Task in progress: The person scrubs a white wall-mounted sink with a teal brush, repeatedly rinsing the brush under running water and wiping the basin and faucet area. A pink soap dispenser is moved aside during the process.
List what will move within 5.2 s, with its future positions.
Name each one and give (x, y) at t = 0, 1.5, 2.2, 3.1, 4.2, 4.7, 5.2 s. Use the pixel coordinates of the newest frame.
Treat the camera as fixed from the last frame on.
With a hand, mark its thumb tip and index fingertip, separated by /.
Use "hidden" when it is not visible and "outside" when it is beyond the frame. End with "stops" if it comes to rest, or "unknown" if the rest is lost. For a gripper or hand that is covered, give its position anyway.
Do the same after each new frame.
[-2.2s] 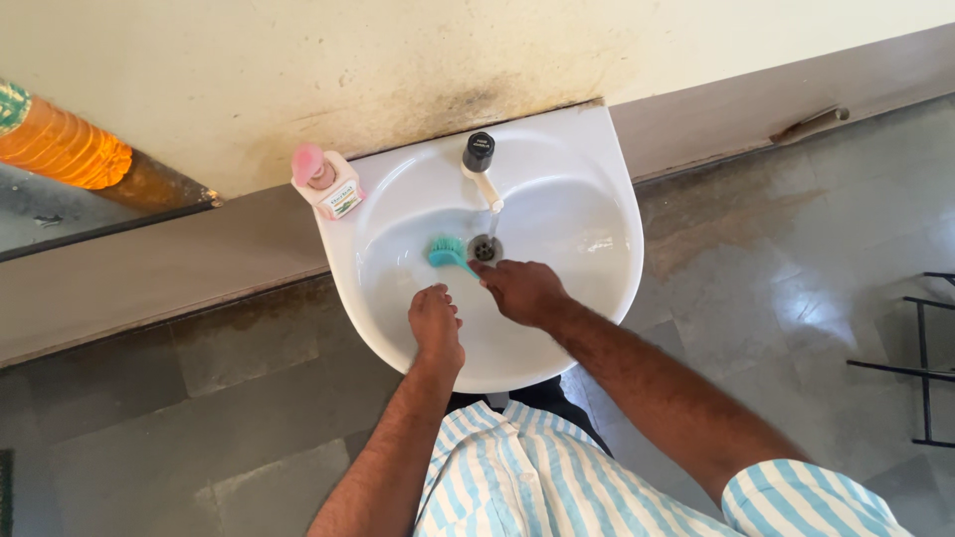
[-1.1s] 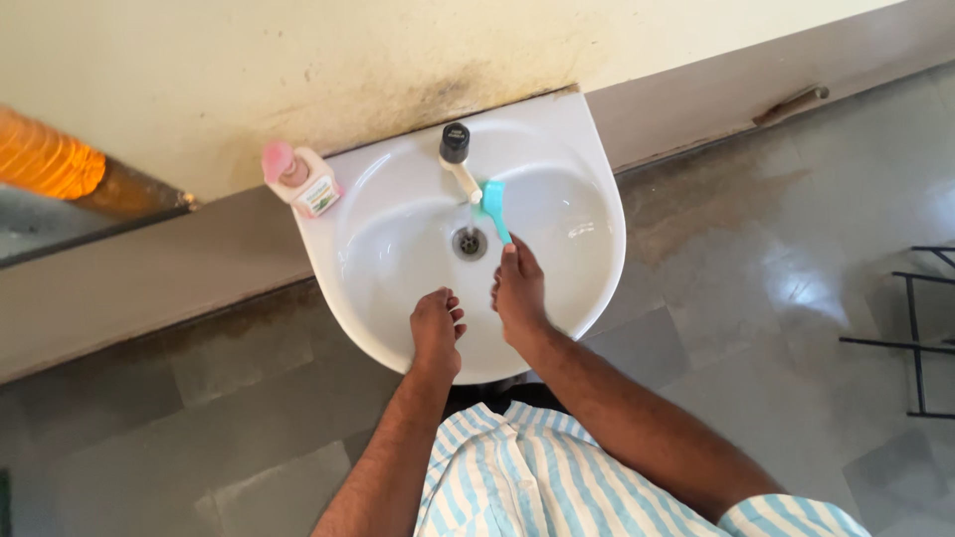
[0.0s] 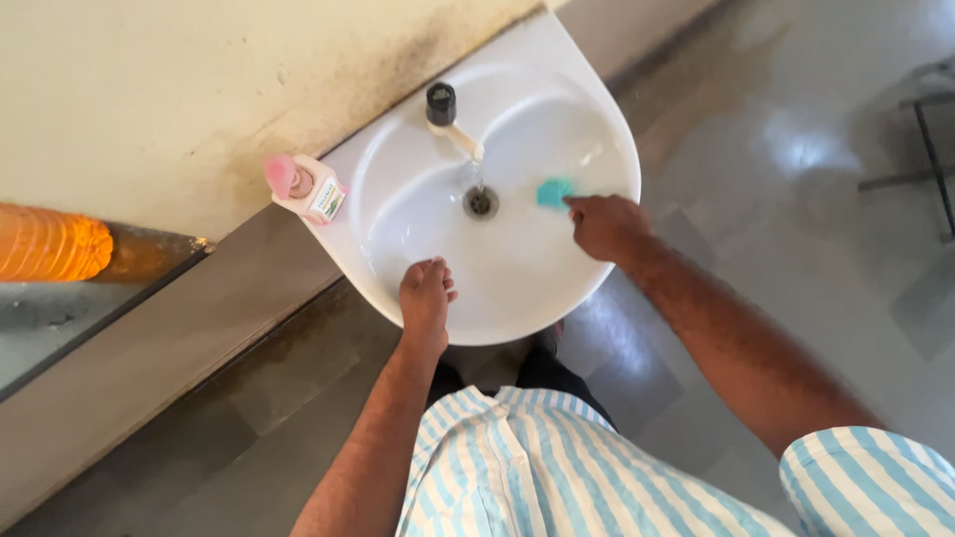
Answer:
teal scrub brush: (564, 198) (422, 275) (391, 292) (439, 286) (467, 278) (470, 286) (512, 245)
left hand: (438, 263)/(445, 265) (437, 282)/(449, 290) (403, 303)/(390, 299) (459, 308)/(456, 305) (482, 292)/(485, 294) (479, 298)/(489, 295) (548, 263)/(551, 256)
right hand: (575, 225)/(560, 212) (478, 178)/(463, 181) (415, 223)/(400, 222) (500, 259)/(491, 266) (501, 211)/(488, 220) (458, 217)/(455, 228) (529, 249)/(536, 253)

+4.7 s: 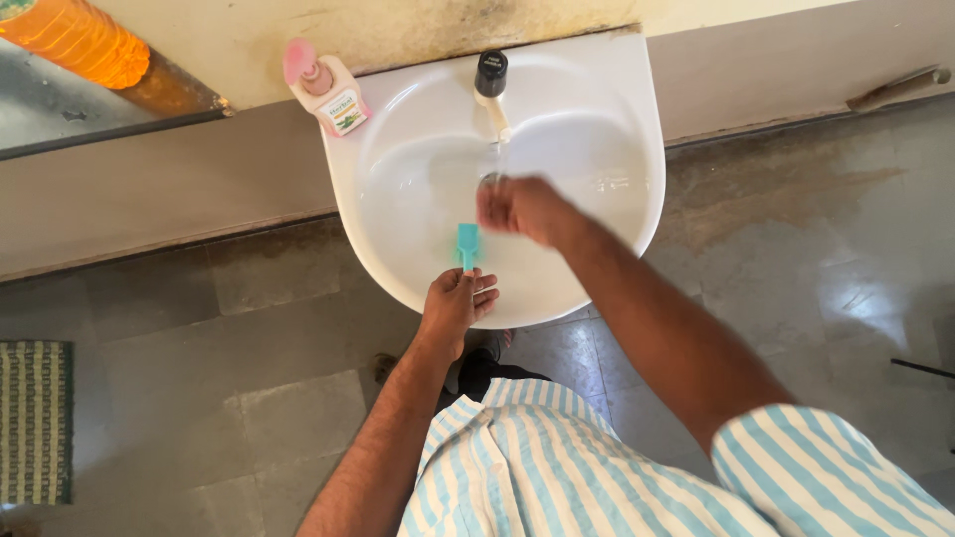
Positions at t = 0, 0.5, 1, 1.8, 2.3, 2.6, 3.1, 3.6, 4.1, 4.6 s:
teal scrub brush: (469, 255) (529, 241) (545, 216) (527, 169) (542, 153) (517, 149) (536, 145) (491, 168) (535, 147) (560, 94)
black faucet knob: (491, 72) (491, 72) (491, 72) (503, 54) hidden hidden hidden (497, 51) (484, 59) (484, 59)
left hand: (469, 269)/(482, 273) (550, 274)/(558, 270) (487, 240)/(496, 240) (513, 67)/(512, 27) (510, 66)/(502, 40) (513, 63)/(498, 42) (508, 67)/(496, 36) (506, 68)/(501, 19) (477, 125)/(493, 135) (478, 110)/(504, 125)
right hand: (494, 189)/(486, 198) (543, 253)/(548, 261) (556, 244)/(549, 242) (539, 208)/(532, 193) (555, 189)/(547, 182) (525, 171)/(523, 165) (531, 172)/(532, 166) (497, 165)/(490, 160) (523, 166)/(511, 157) (562, 104)/(545, 100)

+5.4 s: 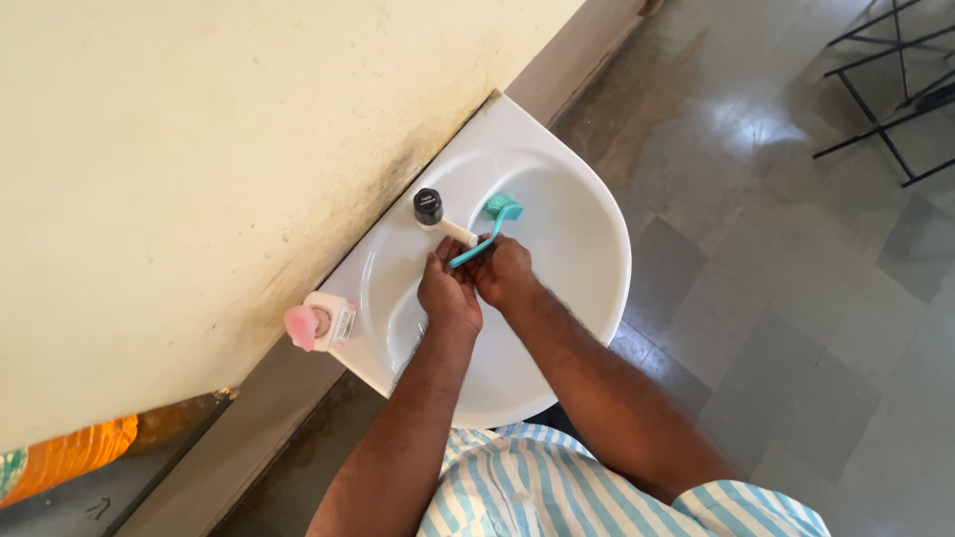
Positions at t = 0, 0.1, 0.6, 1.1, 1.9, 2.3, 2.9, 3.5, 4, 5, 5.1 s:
teal scrub brush: (497, 228) (502, 234) (456, 204) (496, 218) (498, 214) (500, 225) (547, 218) (485, 359) (511, 345) (461, 331) (455, 332)
pink soap dispenser: (324, 321) (324, 321) (324, 321) (324, 321) (324, 321) (324, 321) (324, 321) (324, 321) (324, 321) (307, 328) (302, 325)
left hand: (429, 257)/(453, 237) (433, 259)/(456, 241) (451, 251)/(471, 236) (433, 257)/(457, 237) (440, 235)/(462, 234) (436, 235)/(423, 230) (445, 205)/(432, 202) (453, 218)/(466, 189) (484, 343)/(476, 313) (345, 329)/(299, 324) (340, 330)/(296, 325)
right hand: (498, 239)/(486, 241) (504, 240)/(494, 242) (477, 207)/(464, 226) (498, 233)/(484, 239) (508, 209)/(490, 224) (500, 234)/(492, 238) (555, 227)/(553, 231) (520, 364)/(503, 358) (540, 341)/(523, 341) (472, 345)/(469, 331) (465, 351)/(463, 336)

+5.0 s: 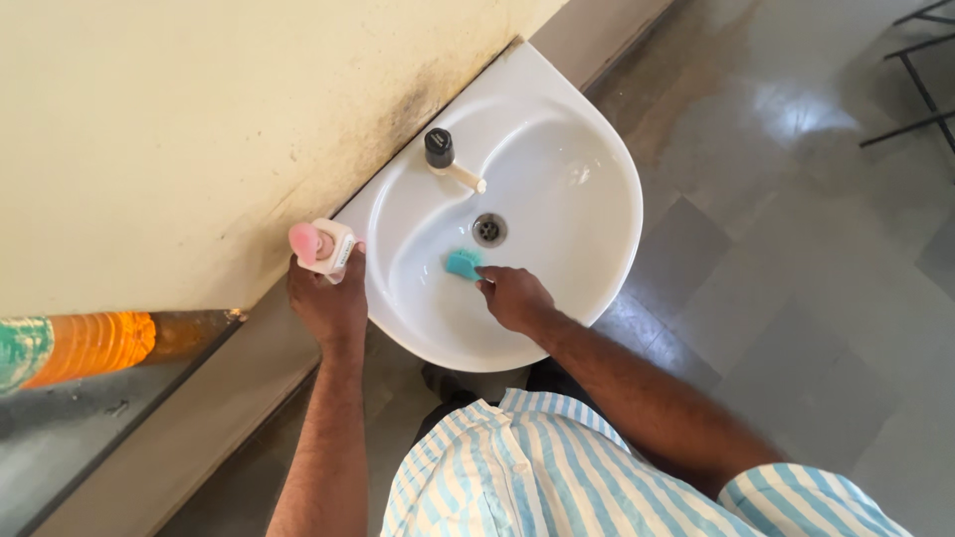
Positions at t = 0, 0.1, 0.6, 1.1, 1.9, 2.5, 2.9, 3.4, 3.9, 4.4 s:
teal scrub brush: (473, 270) (467, 271) (455, 283) (460, 294) (481, 286) (499, 291) (561, 152) (492, 297) (501, 261) (528, 281)
pink soap dispenser: (325, 246) (321, 241) (208, 345) (162, 327) (159, 307) stops
left hand: (362, 248)/(318, 240) (356, 247)/(315, 239) (243, 324)/(212, 327) (203, 309)/(160, 323) (370, 339)/(347, 323) (463, 171)/(419, 135) (469, 131)/(447, 127) (467, 134)/(449, 125) (470, 136)/(439, 119) (465, 145)/(448, 126)
right hand: (483, 283)/(481, 272) (475, 288)/(475, 276) (467, 295)/(465, 283) (476, 306)/(472, 292) (498, 296)/(490, 285) (517, 307)/(505, 297) (588, 184)/(566, 158) (526, 297)/(513, 289) (519, 278)/(513, 272) (532, 292)/(532, 285)

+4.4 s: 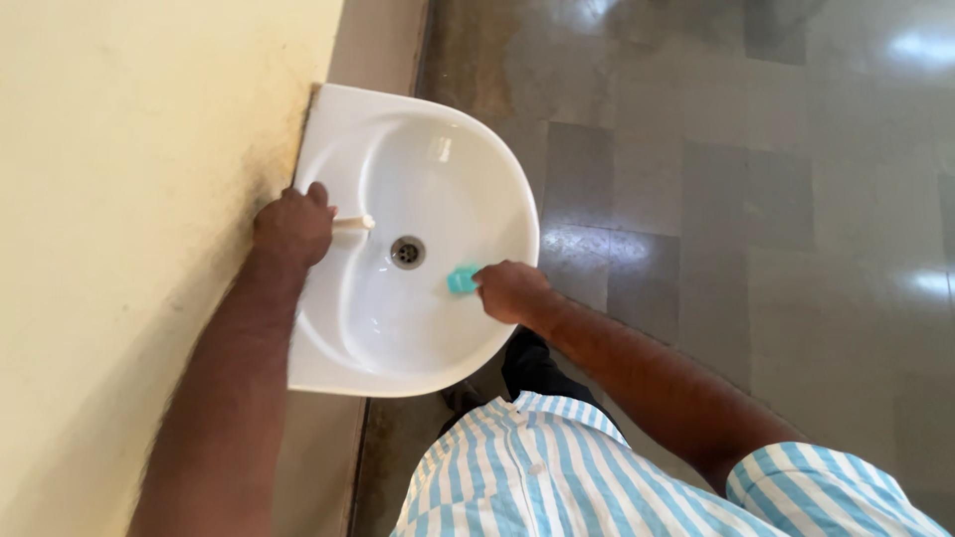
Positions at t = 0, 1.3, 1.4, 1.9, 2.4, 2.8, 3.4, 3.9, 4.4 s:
teal scrub brush: (472, 280) (466, 247) (461, 252) (469, 287) (466, 322) (404, 329) (392, 315) (293, 375) (291, 284)
left hand: (335, 208)/(309, 201) (467, 389)/(436, 377) (455, 405)/(424, 395) (396, 409)/(371, 396) (380, 371)/(362, 358) (387, 407)/(362, 382) (387, 422)/(367, 400) (312, 457)/(285, 441) (329, 427)/(300, 410)
right hand: (481, 288)/(477, 282) (499, 261)/(477, 241) (489, 266)/(465, 239) (493, 299)/(480, 280) (480, 336)/(477, 316) (419, 334)/(416, 326) (403, 324)/(399, 317) (335, 376)/(309, 357) (330, 317)/(310, 300)

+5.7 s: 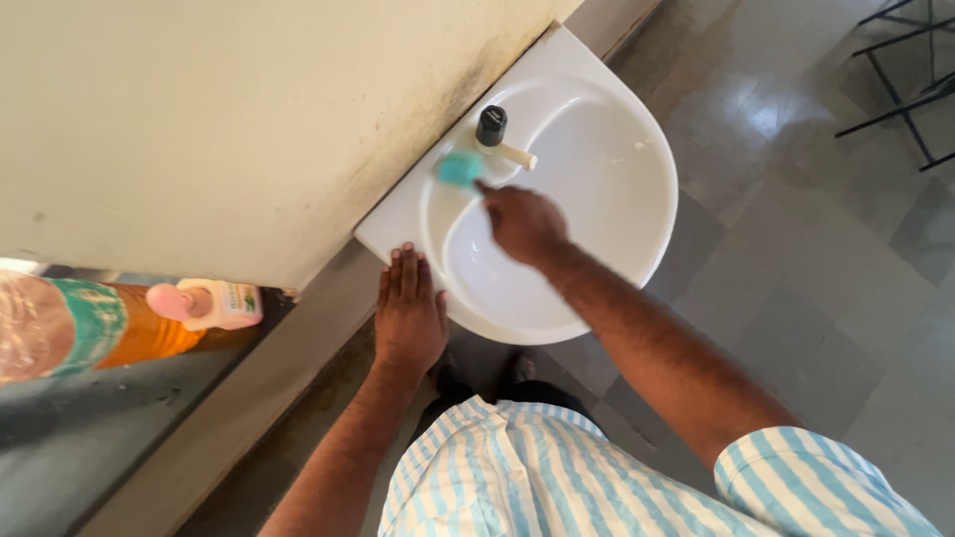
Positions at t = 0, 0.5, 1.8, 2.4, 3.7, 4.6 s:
teal scrub brush: (472, 178) (457, 227) (439, 211) (458, 181) (625, 274) (688, 247)
left hand: (440, 292)/(416, 254) (475, 288)/(425, 269) (464, 299)/(432, 267) (441, 298)/(417, 258) (502, 312)/(474, 293) (556, 331)/(520, 297)
right hand: (485, 216)/(470, 190) (487, 228)/(466, 213) (474, 216)/(458, 194) (474, 210)/(468, 183) (620, 294)/(617, 281) (694, 275)/(684, 252)

